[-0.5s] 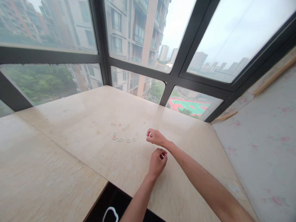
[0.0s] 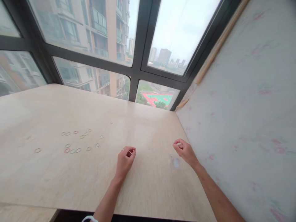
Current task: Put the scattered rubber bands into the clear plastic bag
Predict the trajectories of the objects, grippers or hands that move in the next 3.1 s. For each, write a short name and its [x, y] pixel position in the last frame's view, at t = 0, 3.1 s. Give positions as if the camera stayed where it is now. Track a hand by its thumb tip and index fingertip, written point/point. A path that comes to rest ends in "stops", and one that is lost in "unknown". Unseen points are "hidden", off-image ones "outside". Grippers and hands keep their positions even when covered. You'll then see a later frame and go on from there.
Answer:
red rubber band: [76, 132] [104, 128]
left hand: [134, 151]/[135, 151] [104, 130]/[102, 131]

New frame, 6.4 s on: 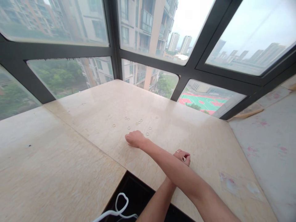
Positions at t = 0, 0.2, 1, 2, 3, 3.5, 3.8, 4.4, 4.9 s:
red rubber band: [126, 138] [129, 143] [181, 145] [261, 186] hidden hidden hidden hidden hidden
right hand: [129, 141]/[129, 141] [131, 147]/[131, 144] [182, 145]/[180, 144] [257, 187]/[250, 183] [254, 199]/[244, 194] [240, 200]/[226, 196] [242, 201]/[227, 195] [232, 200]/[223, 193] [234, 200]/[224, 194]

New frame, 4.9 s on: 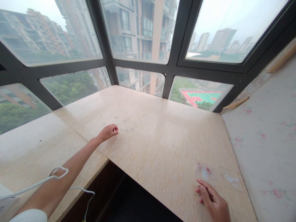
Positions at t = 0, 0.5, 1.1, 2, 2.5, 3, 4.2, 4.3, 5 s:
green rubber band: [117, 130] [151, 137] [200, 159] hidden hidden hidden hidden hidden hidden
green rubber band: [136, 125] [136, 125] [136, 125] [136, 125] [136, 125] [137, 125] [194, 152] [203, 163] hidden
left hand: [117, 131]/[117, 132] [149, 135]/[147, 137] [199, 168]/[198, 168] [170, 155]/[171, 155] [167, 155]/[166, 155] [167, 157]/[162, 158] [169, 154]/[165, 158] stops
right hand: [200, 186]/[197, 182] [201, 185]/[196, 181] [202, 185]/[195, 180] [195, 184]/[195, 186] [145, 137]/[147, 138] [136, 128]/[137, 125] [195, 150]/[192, 154] [204, 160]/[201, 164] [206, 183]/[200, 178]

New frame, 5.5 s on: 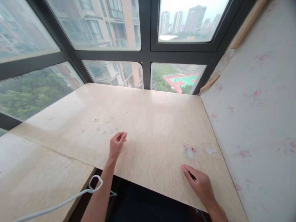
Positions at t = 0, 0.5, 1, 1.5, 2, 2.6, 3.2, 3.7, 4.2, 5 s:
green rubber band: [111, 131] [110, 133] [111, 136] [114, 139] [133, 136] [183, 148] hidden hidden hidden hidden
green rubber band: [117, 129] [117, 129] [117, 129] [117, 129] [117, 129] [117, 129] [117, 129] [117, 129] [117, 129] [126, 131]
left hand: [126, 134]/[127, 135] [110, 133]/[111, 133] [111, 135]/[111, 138] [112, 138]/[112, 140] [133, 137]/[132, 138] [182, 149]/[182, 150] [170, 145]/[171, 144] [161, 146]/[163, 146] unknown
right hand: [184, 170]/[181, 167] [184, 170]/[181, 168] [185, 170]/[182, 168] [184, 170]/[181, 168] [184, 169]/[181, 167] [185, 166]/[181, 165] [185, 166]/[181, 165] [164, 151]/[160, 150] [115, 131]/[116, 128] [127, 133]/[127, 133]

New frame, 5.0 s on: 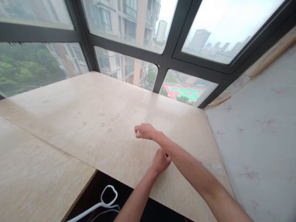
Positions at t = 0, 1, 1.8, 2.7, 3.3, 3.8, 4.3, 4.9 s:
green rubber band: [136, 132] [202, 165] hidden hidden hidden hidden hidden hidden
green rubber band: [110, 130] [110, 130] [110, 130] [118, 131] [196, 161] [199, 163] hidden hidden
left hand: [172, 154]/[172, 157] [173, 153]/[174, 154] [143, 137]/[144, 137] [118, 131]/[118, 133] [191, 159]/[194, 163] [195, 162]/[200, 164] [186, 160]/[188, 160] [164, 153]/[167, 155]
right hand: [137, 135]/[137, 134] [204, 164]/[201, 167] [198, 181]/[196, 180] unknown

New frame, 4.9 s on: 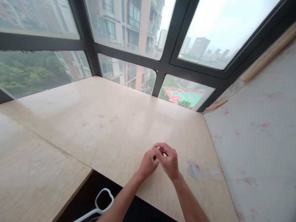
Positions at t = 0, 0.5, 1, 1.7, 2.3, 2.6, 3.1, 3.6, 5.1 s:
green rubber band: [102, 126] [102, 126] [106, 129] [159, 135] [204, 165] hidden hidden hidden hidden
yellow rubber band: [114, 119] [114, 119] [114, 119] [114, 119] [114, 119] [114, 119] [114, 119] [113, 119] [163, 139]
right hand: [155, 148]/[153, 148] [104, 131]/[103, 127] [108, 133]/[107, 133] [159, 135]/[159, 137] [205, 167]/[201, 163] [204, 173]/[199, 166] [194, 195]/[188, 188] [194, 192]/[188, 185] [196, 187]/[190, 181]

